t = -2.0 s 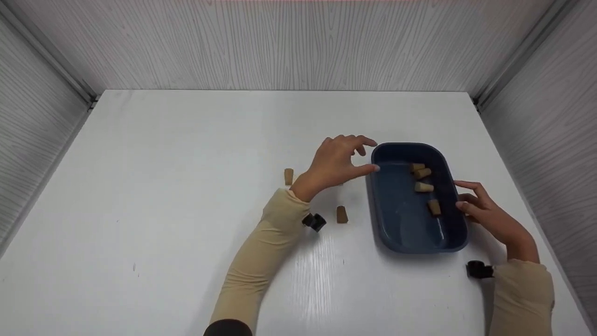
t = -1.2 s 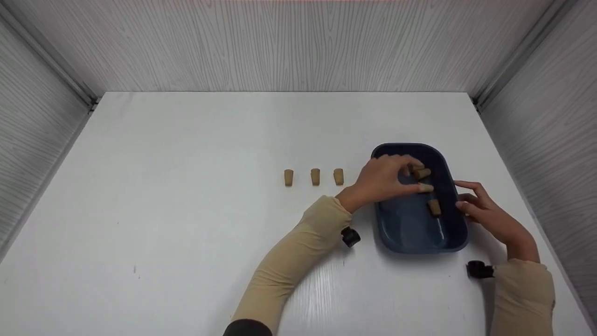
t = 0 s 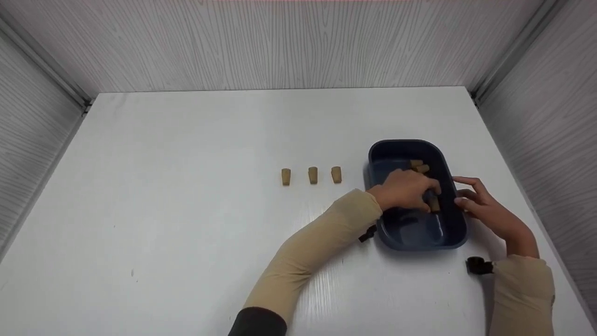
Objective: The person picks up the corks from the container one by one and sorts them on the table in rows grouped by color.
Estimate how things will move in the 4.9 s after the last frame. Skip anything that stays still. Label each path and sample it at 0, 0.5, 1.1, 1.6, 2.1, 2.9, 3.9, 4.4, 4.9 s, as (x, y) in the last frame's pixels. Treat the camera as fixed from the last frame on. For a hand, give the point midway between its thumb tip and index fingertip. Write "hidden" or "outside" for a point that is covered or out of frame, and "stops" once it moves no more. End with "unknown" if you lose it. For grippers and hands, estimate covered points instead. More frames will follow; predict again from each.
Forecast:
brown cork: (434, 204) (434, 204) (430, 207) (414, 212) (414, 214) (409, 208) (329, 194) (317, 207) (317, 214)
left hand: (429, 198) (429, 198) (424, 202) (409, 207) (415, 213) (402, 207) (325, 195) (313, 205) (314, 210)

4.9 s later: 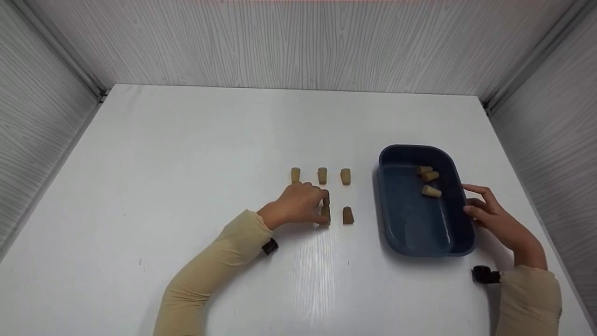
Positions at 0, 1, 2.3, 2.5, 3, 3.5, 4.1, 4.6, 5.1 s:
left hand: (321, 211) (342, 184) (438, 181) (438, 185) (426, 187) (429, 191) (422, 193) (428, 186) (424, 182)

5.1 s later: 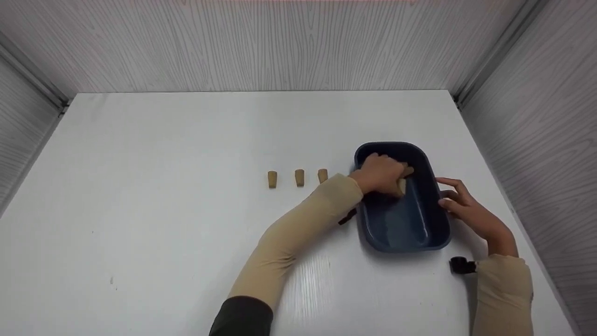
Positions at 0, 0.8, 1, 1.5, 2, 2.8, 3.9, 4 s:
light tan cork: (401, 187) (366, 174) (347, 172) (287, 164) (259, 173) (250, 180) stops
left hand: (400, 178) (359, 171) (340, 169) (282, 161) (253, 170) (244, 176) (252, 157) (253, 153)

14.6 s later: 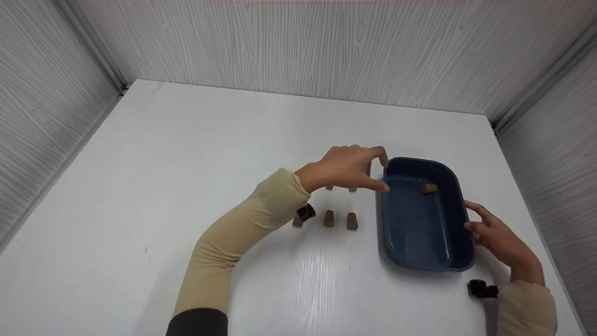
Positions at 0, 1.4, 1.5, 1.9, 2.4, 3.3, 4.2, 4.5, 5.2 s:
left hand: (381, 174) (459, 173) (459, 176) (457, 185) (443, 189) (435, 182) stops

